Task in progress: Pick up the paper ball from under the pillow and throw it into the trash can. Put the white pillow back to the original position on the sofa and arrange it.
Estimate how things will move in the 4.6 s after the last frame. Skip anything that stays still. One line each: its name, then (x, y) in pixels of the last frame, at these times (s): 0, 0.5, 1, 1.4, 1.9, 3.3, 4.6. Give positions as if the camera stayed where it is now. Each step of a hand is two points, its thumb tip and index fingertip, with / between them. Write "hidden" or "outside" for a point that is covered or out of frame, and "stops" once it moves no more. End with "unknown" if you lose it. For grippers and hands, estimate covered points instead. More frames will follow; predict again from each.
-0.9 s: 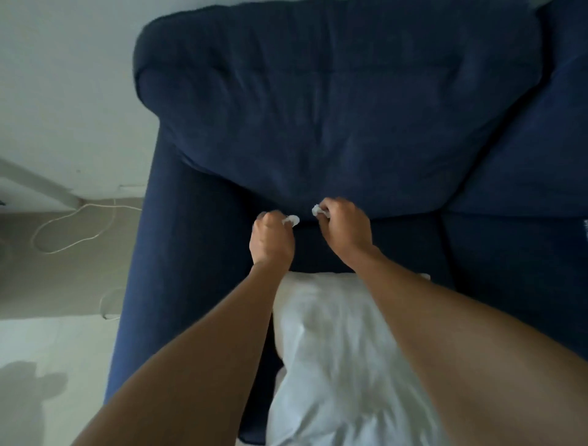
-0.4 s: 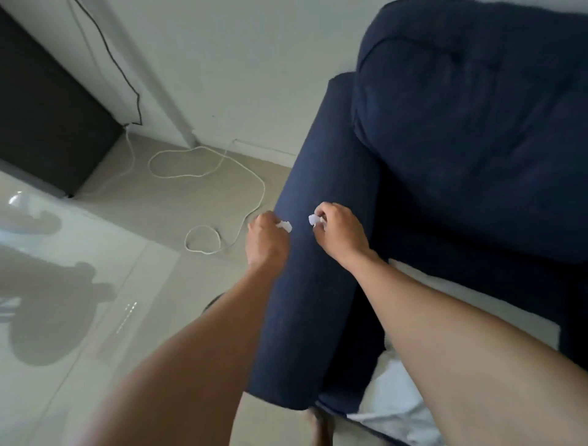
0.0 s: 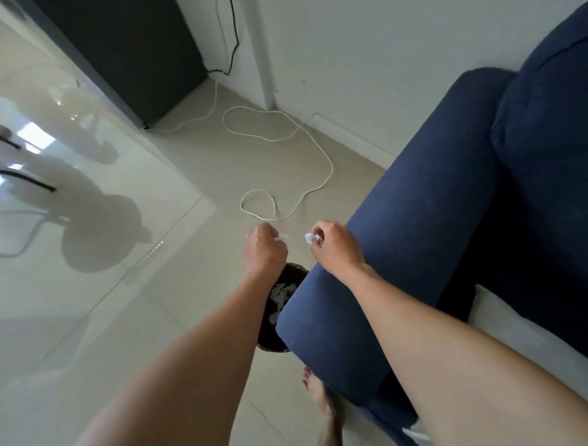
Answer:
small crumpled white paper ball: (282, 239) (248, 286) hidden hidden hidden hidden hidden
small crumpled white paper ball: (312, 238) (265, 290) hidden hidden hidden hidden hidden
white square pillow: (519, 354) (519, 354) (519, 354) (519, 354) (519, 354) outside outside
left hand: (274, 241)/(276, 236) (240, 283)/(240, 283) (287, 247)/(275, 238) (453, 236)/(435, 224) outside/(581, 329) outside outside
right hand: (311, 235)/(315, 235) (272, 277)/(267, 266) (316, 253)/(314, 233) (479, 247)/(486, 226) outside outside outside

